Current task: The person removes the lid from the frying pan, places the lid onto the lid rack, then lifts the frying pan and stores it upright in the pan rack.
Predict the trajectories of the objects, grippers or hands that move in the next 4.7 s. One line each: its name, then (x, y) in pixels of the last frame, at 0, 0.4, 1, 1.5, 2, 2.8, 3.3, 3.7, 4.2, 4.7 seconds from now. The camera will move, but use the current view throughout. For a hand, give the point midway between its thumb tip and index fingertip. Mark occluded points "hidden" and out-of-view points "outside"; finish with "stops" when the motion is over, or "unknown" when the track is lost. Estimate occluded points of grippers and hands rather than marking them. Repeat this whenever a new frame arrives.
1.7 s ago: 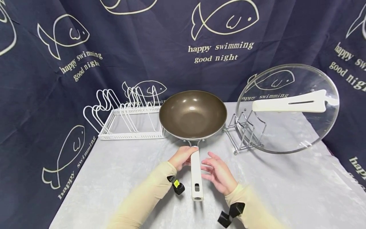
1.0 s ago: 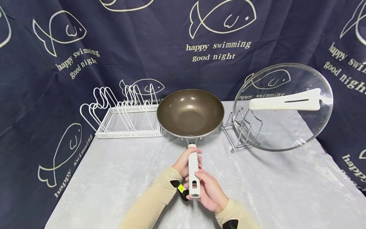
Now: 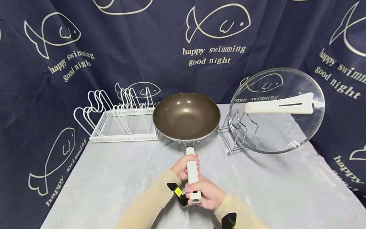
white frying pan with brown interior: (186, 121) (187, 120) (190, 118) (189, 113) (188, 111) (190, 108) (188, 101) (183, 98) (179, 92) (172, 88)
left hand: (201, 160) (202, 159) (201, 161) (202, 157) (204, 152) (202, 154) (201, 152) stops
right hand: (189, 181) (190, 181) (189, 184) (190, 182) (188, 182) (188, 184) (189, 185) (190, 185) (192, 187) (195, 190)

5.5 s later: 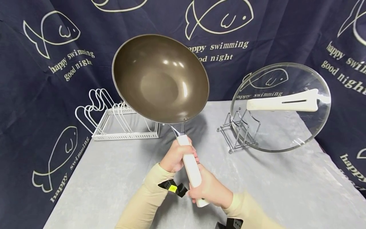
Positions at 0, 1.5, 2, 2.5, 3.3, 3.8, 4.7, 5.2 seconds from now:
white frying pan with brown interior: (162, 85) (174, 82) (170, 79) (165, 76) (168, 76) (168, 71) (175, 69) (172, 68)
left hand: (196, 149) (199, 153) (198, 154) (194, 153) (196, 156) (196, 158) (194, 150) (192, 145)
right hand: (191, 185) (192, 189) (194, 191) (193, 190) (193, 191) (191, 195) (188, 186) (187, 178)

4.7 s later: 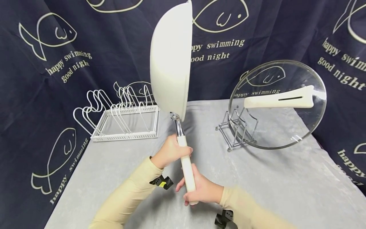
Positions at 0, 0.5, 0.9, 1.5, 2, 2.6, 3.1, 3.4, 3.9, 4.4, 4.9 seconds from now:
white frying pan with brown interior: (171, 69) (169, 67) (164, 63) (150, 64) (146, 67) (133, 70) (119, 73) (113, 73) (103, 70) (105, 75) (115, 81)
left hand: (192, 149) (190, 144) (186, 142) (174, 145) (169, 151) (160, 153) (152, 156) (147, 156) (141, 153) (139, 152) (144, 150)
right hand: (187, 185) (186, 177) (182, 174) (171, 178) (165, 184) (157, 185) (149, 189) (146, 194) (140, 191) (139, 189) (142, 186)

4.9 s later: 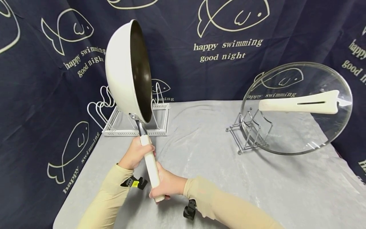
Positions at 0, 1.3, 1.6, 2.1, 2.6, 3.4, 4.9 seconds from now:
white frying pan with brown interior: (130, 78) (143, 74) (143, 76) (142, 79) (141, 80) (144, 85) (148, 95)
left hand: (155, 148) (160, 139) (160, 141) (160, 143) (160, 145) (161, 146) (163, 153)
right hand: (152, 184) (153, 176) (153, 176) (153, 177) (154, 179) (155, 177) (155, 182)

